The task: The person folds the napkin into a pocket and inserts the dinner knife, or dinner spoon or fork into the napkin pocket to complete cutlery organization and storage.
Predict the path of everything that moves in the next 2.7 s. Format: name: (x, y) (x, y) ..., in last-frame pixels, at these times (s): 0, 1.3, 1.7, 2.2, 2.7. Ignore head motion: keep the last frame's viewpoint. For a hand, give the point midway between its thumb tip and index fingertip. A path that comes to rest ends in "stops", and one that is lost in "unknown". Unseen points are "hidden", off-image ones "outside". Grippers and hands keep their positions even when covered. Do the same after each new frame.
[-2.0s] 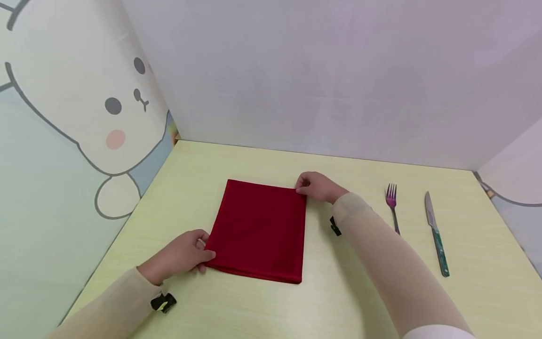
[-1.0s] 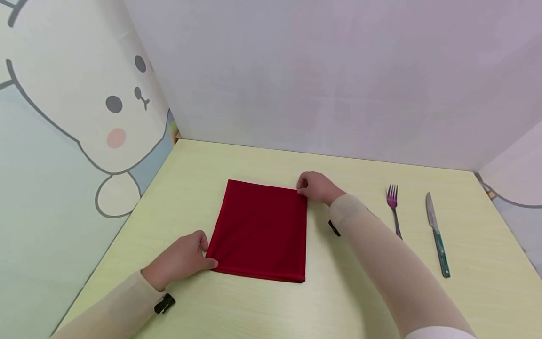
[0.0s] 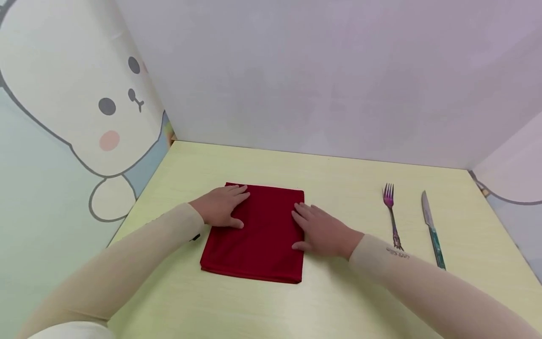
left hand: (245, 211) (271, 212) unknown
right hand: (293, 234) (298, 298) (297, 297) (295, 304) (300, 299)

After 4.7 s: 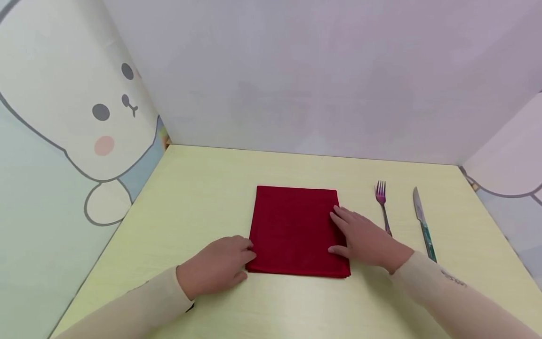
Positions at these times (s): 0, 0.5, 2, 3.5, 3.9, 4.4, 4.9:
left hand: (246, 269) (246, 270) (248, 274) (345, 282) (344, 280) (346, 276) (343, 269)
right hand: (333, 235) (336, 267) (349, 277) (351, 296) (354, 295) (355, 295) (352, 301)

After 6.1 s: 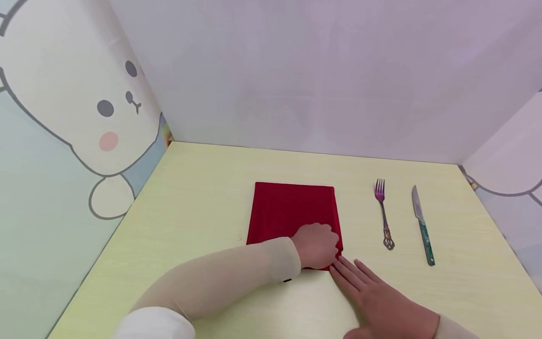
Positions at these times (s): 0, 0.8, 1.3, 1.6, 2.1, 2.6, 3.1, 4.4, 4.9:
red cloth napkin: (294, 222) (293, 225) (293, 233) (295, 233) (294, 226) (293, 225) (293, 225) (293, 225) (294, 240)

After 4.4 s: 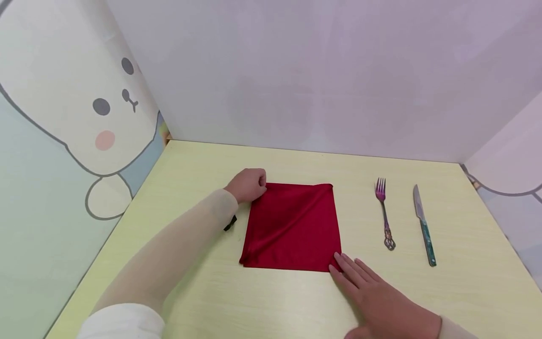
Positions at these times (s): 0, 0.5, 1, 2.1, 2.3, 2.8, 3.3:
red cloth napkin: (293, 226) (294, 241) (295, 237) (294, 229) stops
left hand: (264, 191) (319, 237) (307, 226) (261, 195) (259, 195) (260, 185) (260, 186)
right hand: (337, 308) (336, 307) (344, 283) (335, 301) (334, 302) (333, 298) (334, 297)

